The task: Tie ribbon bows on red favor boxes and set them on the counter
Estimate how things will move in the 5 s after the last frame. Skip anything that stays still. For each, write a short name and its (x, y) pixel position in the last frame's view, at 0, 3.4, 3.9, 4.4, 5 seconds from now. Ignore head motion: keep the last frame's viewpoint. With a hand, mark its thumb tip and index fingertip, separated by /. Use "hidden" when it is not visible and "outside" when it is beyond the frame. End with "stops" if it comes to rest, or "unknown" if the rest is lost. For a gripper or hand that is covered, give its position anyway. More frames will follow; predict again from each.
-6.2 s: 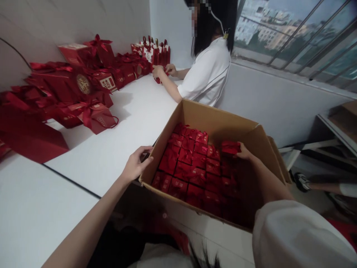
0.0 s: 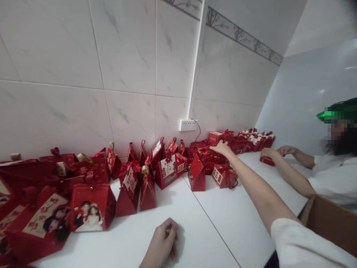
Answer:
red favor box with ribbon bow and gold emblem: (200, 150) (175, 213) (173, 218) (172, 223) (172, 224)
left hand: (179, 223)/(178, 232) (142, 214)/(150, 215) (139, 225)/(147, 224) (150, 227)/(149, 207) (150, 227)/(153, 212)

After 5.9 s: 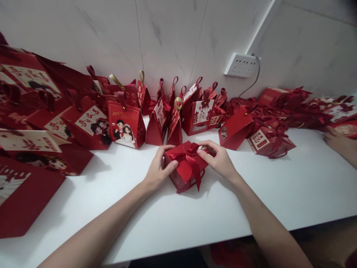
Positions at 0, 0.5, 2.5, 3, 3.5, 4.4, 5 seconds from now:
red favor box with ribbon bow and gold emblem: (186, 165) (187, 168) (189, 169) (188, 166) (190, 170) outside outside
left hand: (177, 160)/(175, 149) (170, 152)/(172, 150) (169, 151)/(172, 150) (166, 149)/(169, 151) (179, 162)/(170, 141) (229, 260)/outside (220, 259)/outside
right hand: (197, 151)/(196, 146) (205, 155)/(196, 148) unknown

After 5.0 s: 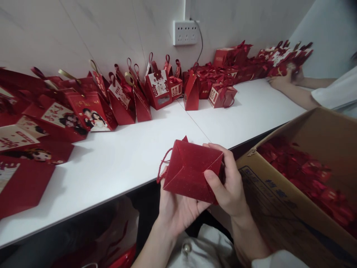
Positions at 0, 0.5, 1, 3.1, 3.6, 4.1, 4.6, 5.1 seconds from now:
red favor box with ribbon bow and gold emblem: (192, 170) (191, 172) (191, 173) (197, 182) (197, 181) (179, 159) stops
left hand: (173, 165)/(199, 162) (171, 165)/(199, 164) (171, 166)/(199, 164) (200, 211)/(160, 162) (199, 211)/(161, 163) (178, 186)/(162, 141) (175, 178)/(161, 138) (173, 189)/(148, 139)
right hand: (205, 170)/(209, 146) (203, 171)/(207, 146) (203, 172)/(207, 147) (230, 187)/(208, 155) (230, 187)/(208, 155) (195, 171)/(189, 160) (202, 165)/(206, 180) (188, 132)/(197, 147)

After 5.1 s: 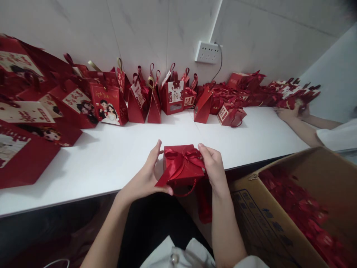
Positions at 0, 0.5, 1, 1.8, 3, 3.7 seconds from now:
red favor box with ribbon bow and gold emblem: (183, 165) (181, 166) (181, 165) (181, 164) (182, 166) (188, 159)
left hand: (171, 196)/(158, 141) (170, 149)/(158, 166) (162, 154)/(155, 170) (166, 152)/(168, 156) (183, 178)/(191, 172) (158, 159)/(159, 158)
right hand: (198, 143)/(203, 159) (196, 153)/(203, 167) (198, 156)/(201, 170) (184, 185)/(198, 149) (182, 185)/(198, 151) (197, 168)/(204, 147)

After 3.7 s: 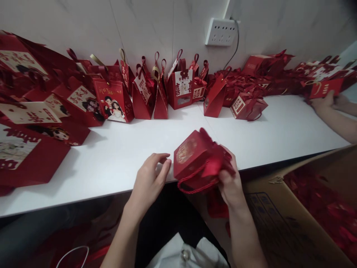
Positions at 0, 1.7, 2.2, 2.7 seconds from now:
red favor box with ribbon bow and gold emblem: (200, 160) (218, 181) (216, 181) (212, 173)
left hand: (166, 159)/(168, 158) (188, 204)/(185, 159) (219, 205)/(213, 215) (166, 161)/(171, 165)

